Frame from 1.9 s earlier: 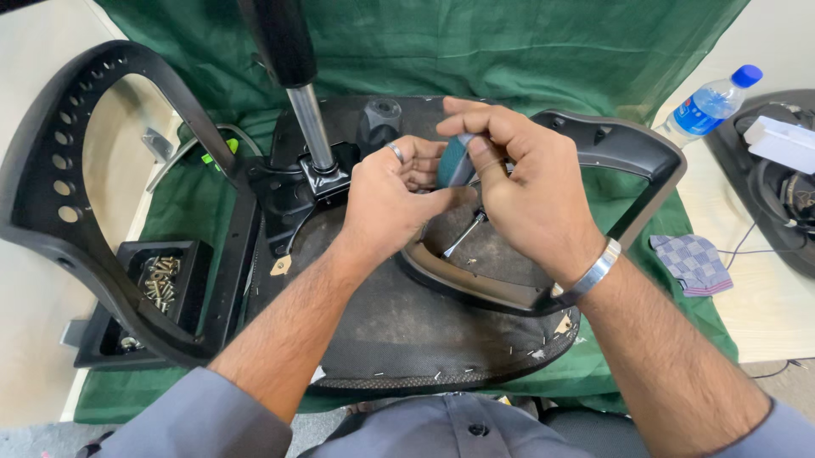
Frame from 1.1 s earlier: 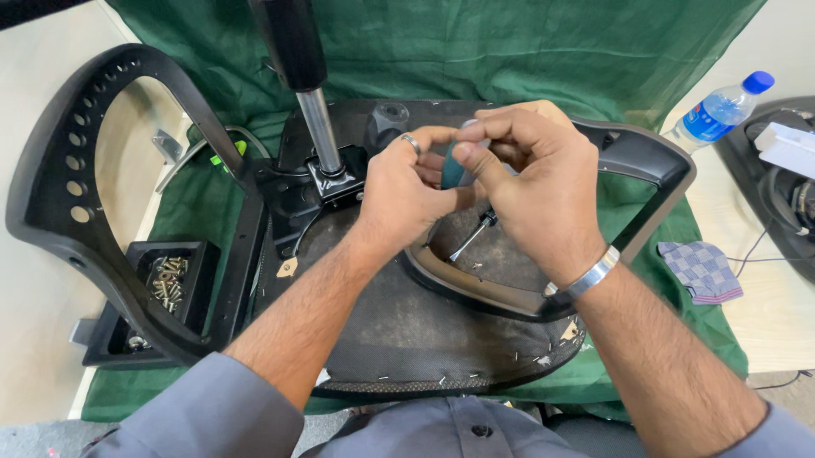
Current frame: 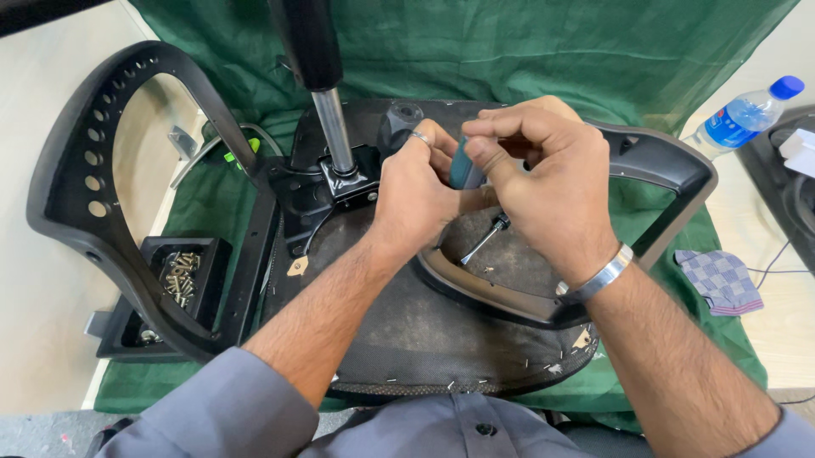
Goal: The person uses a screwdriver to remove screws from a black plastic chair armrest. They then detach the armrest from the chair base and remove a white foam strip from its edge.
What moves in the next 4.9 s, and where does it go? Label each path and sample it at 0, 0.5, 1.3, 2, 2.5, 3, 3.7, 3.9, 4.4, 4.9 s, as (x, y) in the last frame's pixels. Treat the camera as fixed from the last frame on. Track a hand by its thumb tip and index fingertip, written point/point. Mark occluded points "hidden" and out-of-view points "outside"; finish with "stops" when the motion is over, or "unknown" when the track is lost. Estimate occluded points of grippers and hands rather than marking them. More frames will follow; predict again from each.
teal and grey screwdriver: (465, 165) (459, 165) (467, 160) (475, 158) (472, 170) (459, 172) (456, 162) (456, 158) (451, 144) (461, 145)
black plastic armrest: (564, 237) (564, 235) (565, 232) (568, 234) (568, 237) (530, 253) (501, 251) (503, 248) (490, 224) (489, 233)
left hand: (492, 200)/(448, 168) (483, 192)/(447, 157) (479, 185)/(465, 143) (487, 191)/(460, 159) (494, 203)/(462, 162) (488, 200)/(449, 160) (483, 194)/(450, 143) (486, 188)/(450, 145) (476, 182)/(446, 126) (475, 189)/(451, 132)
right hand: (473, 140)/(472, 119) (465, 147)/(468, 127) (477, 133)/(470, 114) (465, 158)/(486, 112) (473, 138)/(487, 115) (449, 139)/(456, 112) (459, 133)/(468, 106) (458, 129)/(454, 106) (457, 111)/(458, 93) (469, 119)/(473, 102)

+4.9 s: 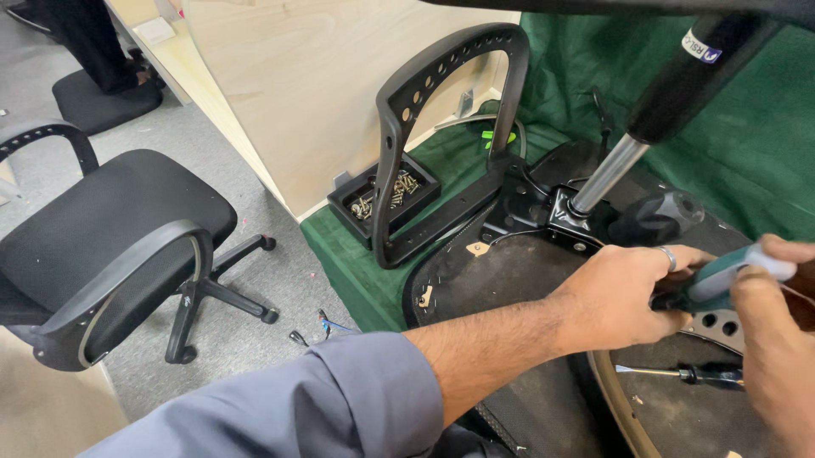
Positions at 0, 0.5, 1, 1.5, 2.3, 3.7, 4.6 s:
teal and grey screwdriver: (713, 281) (720, 298) (733, 296) (735, 303) (738, 306) (723, 315) (742, 307)
black plastic armrest: (669, 371) (673, 383) (682, 383) (682, 384) (685, 384) (695, 402) (691, 388)
left hand: (692, 327)/(715, 263) (695, 336)/(722, 280) (707, 341)/(706, 286) (712, 344)/(710, 294) (703, 342)/(709, 297) (701, 353)/(709, 311) (713, 354)/(706, 310)
right hand: (746, 268)/(763, 256) (754, 281)/(786, 276) (755, 282)/(787, 271) (772, 285)/outside (800, 290)/outside (765, 301)/(809, 299) (795, 291)/outside

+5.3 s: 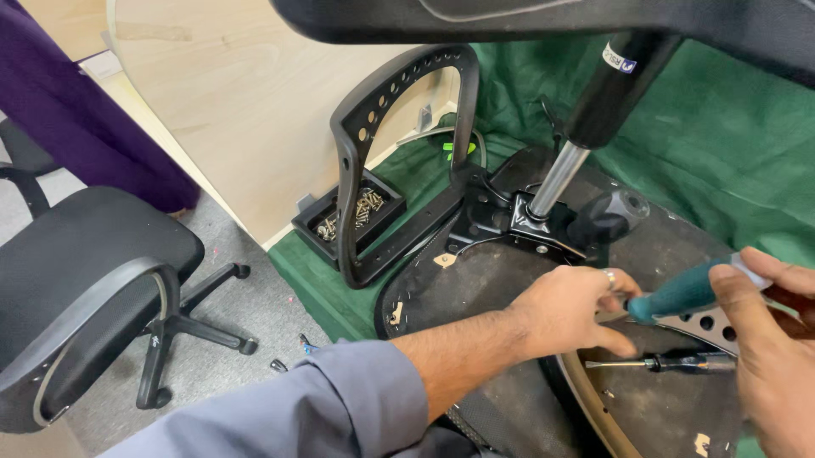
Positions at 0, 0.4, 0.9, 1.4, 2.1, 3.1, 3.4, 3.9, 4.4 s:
teal and grey screwdriver: (678, 294) (681, 296) (689, 301) (695, 300) (701, 321) (801, 414) (756, 375) (562, 261) (576, 267)
black plastic armrest: (649, 369) (649, 364) (656, 364) (656, 370) (673, 386) (710, 412) (670, 393) stops
left hand: (627, 356)/(629, 299) (575, 342)/(594, 309) (582, 341)/(570, 329) (576, 344)/(574, 331) (576, 343)/(574, 333) (613, 344)/(606, 318) (600, 315)/(593, 305) (307, 222)/(300, 217) (306, 205)/(307, 198)
right hand: (722, 274)/(751, 256) (729, 279)/(762, 257) (730, 282)/(776, 259) (739, 283)/(797, 257) (766, 318)/outside outside outside (633, 258)/(667, 247) (648, 261)/(689, 252)

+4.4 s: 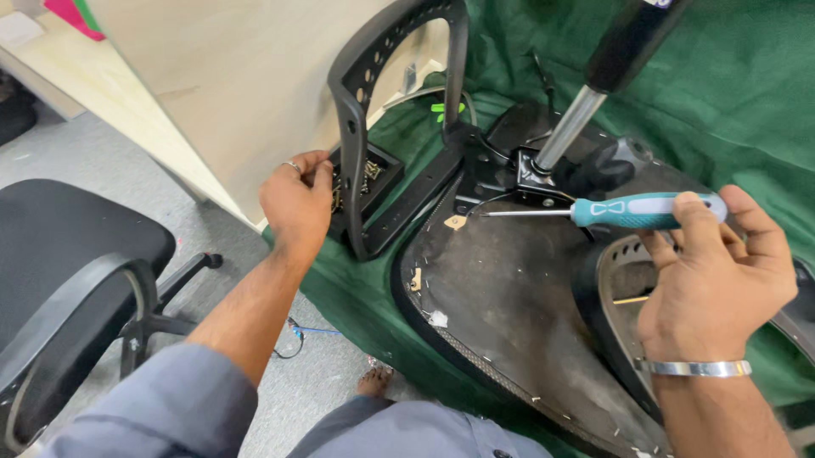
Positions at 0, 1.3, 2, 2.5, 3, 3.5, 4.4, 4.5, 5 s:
teal and grey screwdriver: (614, 211) (776, 354) (746, 263) (732, 256) (716, 244) (722, 242) (724, 230) (730, 232) (716, 231)
black plastic armrest: (681, 324) (696, 300) (692, 301) (704, 299) (702, 295) (699, 294) (700, 293) (705, 297) (735, 300)
left hand: (324, 165)/(323, 158) (587, 294)/(554, 264) (595, 281)/(599, 255) (594, 288)/(597, 261) (596, 291)/(615, 249) (597, 287)/(613, 238) (607, 289)/(636, 246) (619, 287)/(648, 238) (681, 265)/(684, 228)
right hand: (690, 199)/(728, 188) outside (782, 246)/outside (758, 232)/outside (748, 218)/(806, 201) (746, 218)/(806, 197) (741, 220)/(777, 179) (744, 209)/(798, 180) (746, 209)/(796, 179)

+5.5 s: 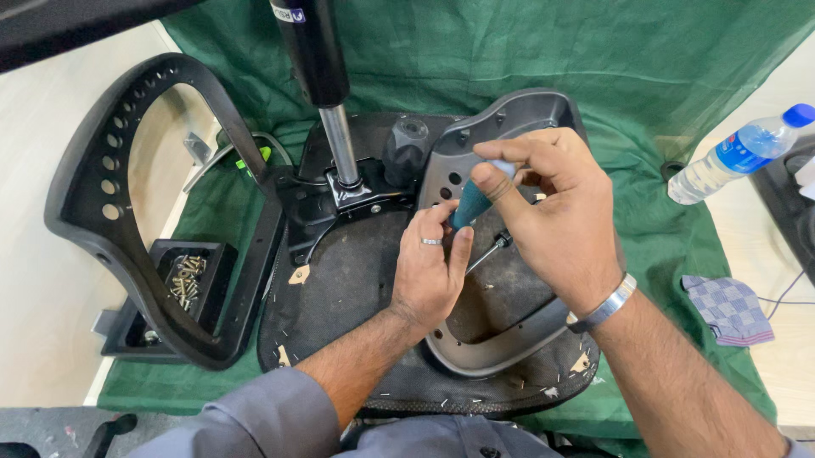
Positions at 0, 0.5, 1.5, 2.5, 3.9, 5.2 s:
teal and grey screwdriver: (474, 200) (482, 190) (458, 193) (446, 185) (457, 187) (451, 190)
black plastic armrest: (507, 235) (501, 235) (497, 241) (489, 242) stops
left hand: (467, 231)/(455, 205) (480, 217)/(466, 179) (480, 214)/(450, 175) (470, 215)/(457, 175) (478, 212)/(446, 176) (476, 221)/(447, 165)
right hand: (478, 172)/(484, 150) (494, 171)/(495, 141) (462, 175)/(469, 150) (446, 170)/(451, 139) (466, 177)/(466, 152) (462, 176)/(452, 152)

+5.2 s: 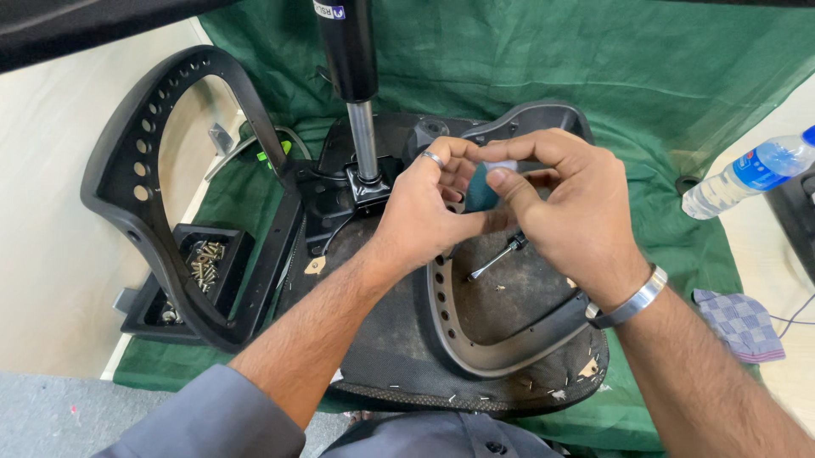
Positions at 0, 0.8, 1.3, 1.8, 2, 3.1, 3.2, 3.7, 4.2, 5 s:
teal and grey screwdriver: (484, 187) (484, 178) (484, 171) (482, 173) (478, 172) (469, 171) (470, 169) (476, 167) (479, 164) (461, 166)
left hand: (506, 219)/(480, 163) (505, 208)/(473, 175) (505, 199)/(469, 164) (503, 197)/(471, 163) (505, 198)/(474, 152) (497, 195)/(463, 163) (494, 199)/(457, 165) (502, 195)/(471, 145) (502, 197)/(475, 152) (491, 197)/(467, 151)
right hand: (496, 174)/(488, 150) (487, 165)/(491, 141) (496, 152)/(491, 130) (486, 156)/(493, 128) (490, 148)/(486, 131) (465, 155)/(474, 127) (471, 149)/(478, 126) (487, 144)/(490, 125) (490, 149)/(487, 118) (462, 147)/(469, 120)

